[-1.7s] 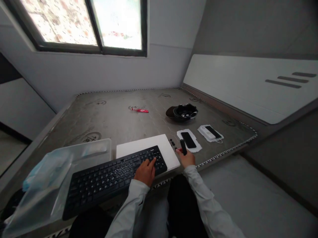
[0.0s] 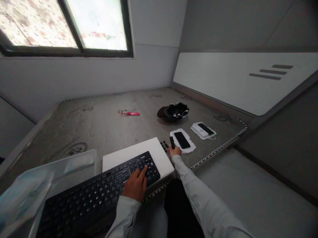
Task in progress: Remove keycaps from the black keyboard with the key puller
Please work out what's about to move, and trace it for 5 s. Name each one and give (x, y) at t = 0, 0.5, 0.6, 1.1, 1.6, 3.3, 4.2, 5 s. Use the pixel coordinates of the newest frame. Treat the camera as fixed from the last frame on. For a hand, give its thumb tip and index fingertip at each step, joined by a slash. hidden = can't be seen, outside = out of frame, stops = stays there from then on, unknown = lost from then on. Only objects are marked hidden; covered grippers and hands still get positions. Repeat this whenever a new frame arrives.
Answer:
black key puller: (175, 154) (183, 170) (178, 182) (171, 195) hidden (157, 157) (152, 158) (152, 171)
left hand: (143, 176)/(147, 166) (143, 177)/(146, 167) (142, 178)/(147, 167) (144, 180)/(149, 171) (144, 180)/(146, 174) (143, 182)/(146, 174) (143, 181)/(146, 174) (145, 183)/(146, 179)

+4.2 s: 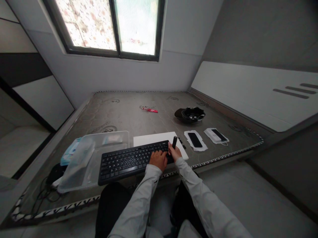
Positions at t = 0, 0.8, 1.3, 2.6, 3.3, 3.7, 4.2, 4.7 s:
black key puller: (174, 142) (173, 151) (181, 146) (181, 141) (175, 148) (186, 145) (184, 146) (171, 154)
right hand: (169, 143)/(170, 150) (169, 148)/(168, 152) (174, 143)/(174, 150) (175, 140)/(176, 147) (171, 153)/(172, 152) (179, 149)/(178, 149) (177, 149)/(176, 150) (171, 156)/(169, 153)

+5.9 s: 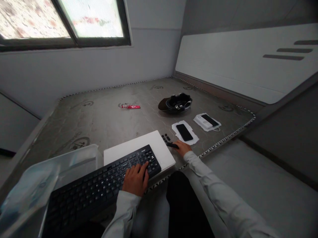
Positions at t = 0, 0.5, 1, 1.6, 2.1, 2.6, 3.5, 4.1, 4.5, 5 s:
black key puller: (172, 145) (171, 146) (172, 145) (171, 145) (171, 145) (170, 146) (168, 126) (148, 139) (152, 139) (151, 139)
left hand: (146, 171)/(148, 163) (146, 170)/(148, 162) (146, 170)/(148, 163) (145, 171)/(148, 163) (145, 170)/(148, 163) (145, 170)/(148, 162) (145, 173)/(148, 167) (143, 175)/(146, 167) stops
right hand: (173, 147)/(172, 145) (172, 148)/(169, 145) (174, 147)/(170, 144) (172, 147)/(169, 143) (172, 146)/(168, 143) (173, 147)/(168, 143) (163, 126)/(163, 134) (142, 137)/(145, 146) (146, 135)/(147, 145) (146, 136)/(147, 144)

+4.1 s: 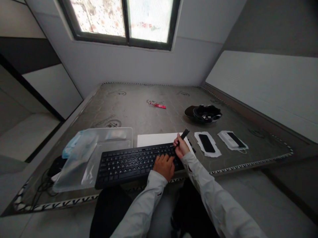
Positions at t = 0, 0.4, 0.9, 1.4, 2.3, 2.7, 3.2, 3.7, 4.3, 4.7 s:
black key puller: (183, 136) (186, 137) (185, 136) (184, 136) (183, 135) (183, 136) (179, 133) (177, 133) (169, 132) (163, 134)
right hand: (179, 132)/(178, 140) (182, 132)/(180, 140) (181, 132)/(179, 140) (179, 132)/(178, 139) (178, 135)/(178, 138) (178, 136)/(179, 139) (174, 135)/(176, 138) (173, 137)/(175, 139) (167, 139)/(169, 138) (162, 141)/(164, 141)

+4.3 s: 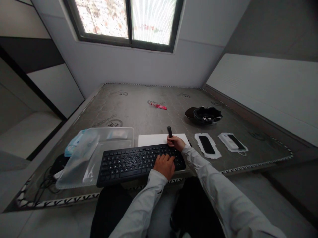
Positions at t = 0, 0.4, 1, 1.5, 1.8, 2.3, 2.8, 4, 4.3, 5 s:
black key puller: (170, 133) (164, 134) (178, 133) (178, 133) (178, 132) (176, 133) (182, 134) (167, 132) (164, 134) (184, 135)
right hand: (168, 140)/(170, 139) (163, 142)/(165, 141) (174, 136)/(176, 139) (174, 136)/(176, 139) (174, 136)/(176, 138) (171, 137)/(174, 139) (176, 136)/(178, 140) (166, 140)/(167, 139) (164, 141)/(166, 140) (180, 137)/(181, 140)

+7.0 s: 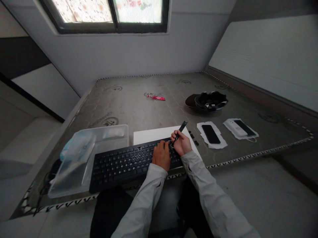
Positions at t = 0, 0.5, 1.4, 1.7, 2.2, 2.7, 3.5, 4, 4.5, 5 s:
black key puller: (181, 128) (172, 127) (168, 133) (173, 135) (186, 129) (179, 136) (187, 124) (182, 125) (182, 125) (192, 120)
left hand: (166, 152)/(169, 143) (164, 152)/(168, 144) (162, 151)/(165, 146) (161, 152)/(166, 145) (161, 152)/(166, 143) (161, 150)/(166, 142) stops
right hand: (177, 130)/(177, 134) (167, 131)/(169, 135) (164, 134)/(165, 140) (166, 134)/(167, 142) (178, 130)/(179, 135) (176, 141)/(177, 140) (186, 130)/(188, 129) (184, 132)/(185, 128) (184, 131)/(185, 128) (191, 124)/(192, 127)

